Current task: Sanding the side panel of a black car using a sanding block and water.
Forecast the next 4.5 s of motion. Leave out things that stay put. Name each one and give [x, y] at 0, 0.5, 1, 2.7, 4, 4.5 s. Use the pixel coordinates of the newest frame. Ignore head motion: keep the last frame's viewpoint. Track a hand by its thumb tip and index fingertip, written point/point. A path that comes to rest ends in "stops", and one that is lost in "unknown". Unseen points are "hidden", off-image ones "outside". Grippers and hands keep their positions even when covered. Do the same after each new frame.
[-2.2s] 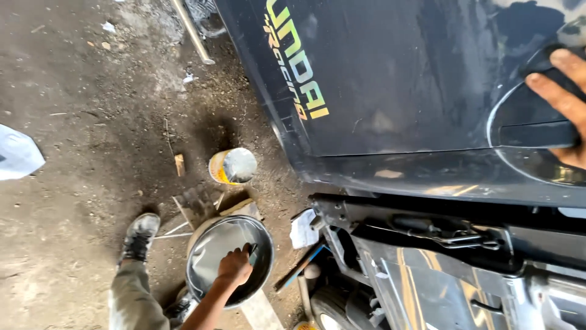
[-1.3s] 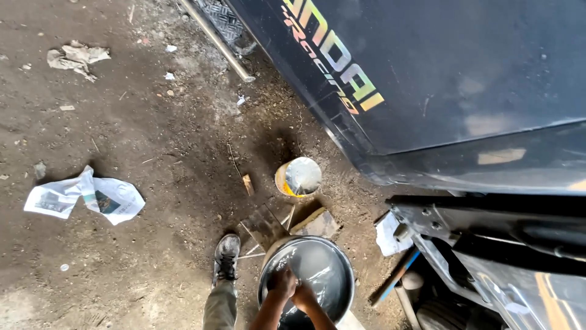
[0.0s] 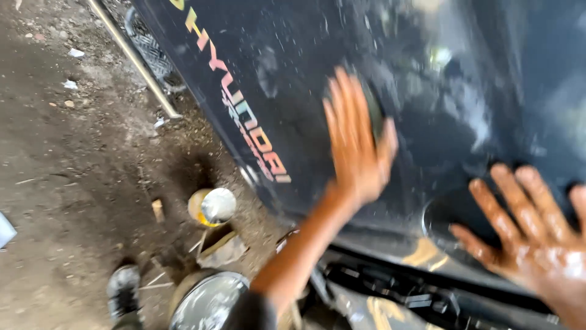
dark gray sandpaper pad: [364, 112] [340, 191] [330, 219] [370, 139] [414, 182] [351, 136]
left hand: [393, 148]/[358, 108] [353, 188]/[325, 157] [341, 208]/[313, 182] [391, 149]/[379, 100] [412, 194]/[428, 161] [358, 162]/[359, 116]
right hand: [464, 236]/[479, 192] [469, 248]/[490, 210] [487, 279]/[486, 258] [514, 301]/[534, 270] [459, 247]/[474, 217] [455, 243]/[467, 211]

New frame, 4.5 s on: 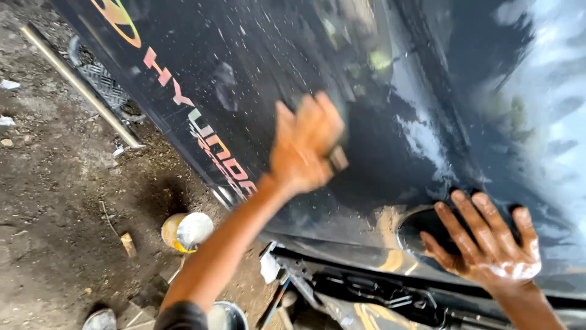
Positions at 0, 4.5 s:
dark gray sandpaper pad: [326, 124] [274, 277]
left hand: [333, 151]/[335, 102] [274, 288]/[271, 269]
right hand: [429, 235]/[442, 203] [381, 172]/[399, 162]

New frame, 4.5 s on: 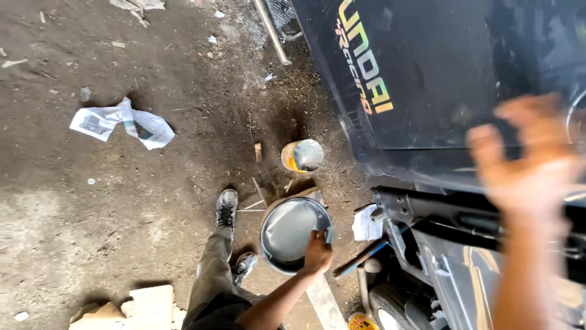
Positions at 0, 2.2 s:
dark gray sandpaper pad: [327, 236] [391, 166]
left hand: [326, 245]/[325, 228] [395, 162]/[387, 152]
right hand: [480, 127]/[504, 115] [403, 173]/[404, 168]

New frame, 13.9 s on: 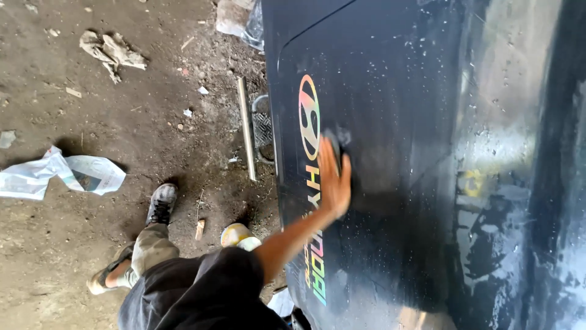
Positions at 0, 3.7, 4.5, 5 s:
dark gray sandpaper pad: [333, 154] [367, 195] [324, 120] [342, 117]
left hand: [346, 158]/[325, 139] [380, 208]/[364, 168] [335, 144]/[316, 126] [357, 151]/[336, 127]

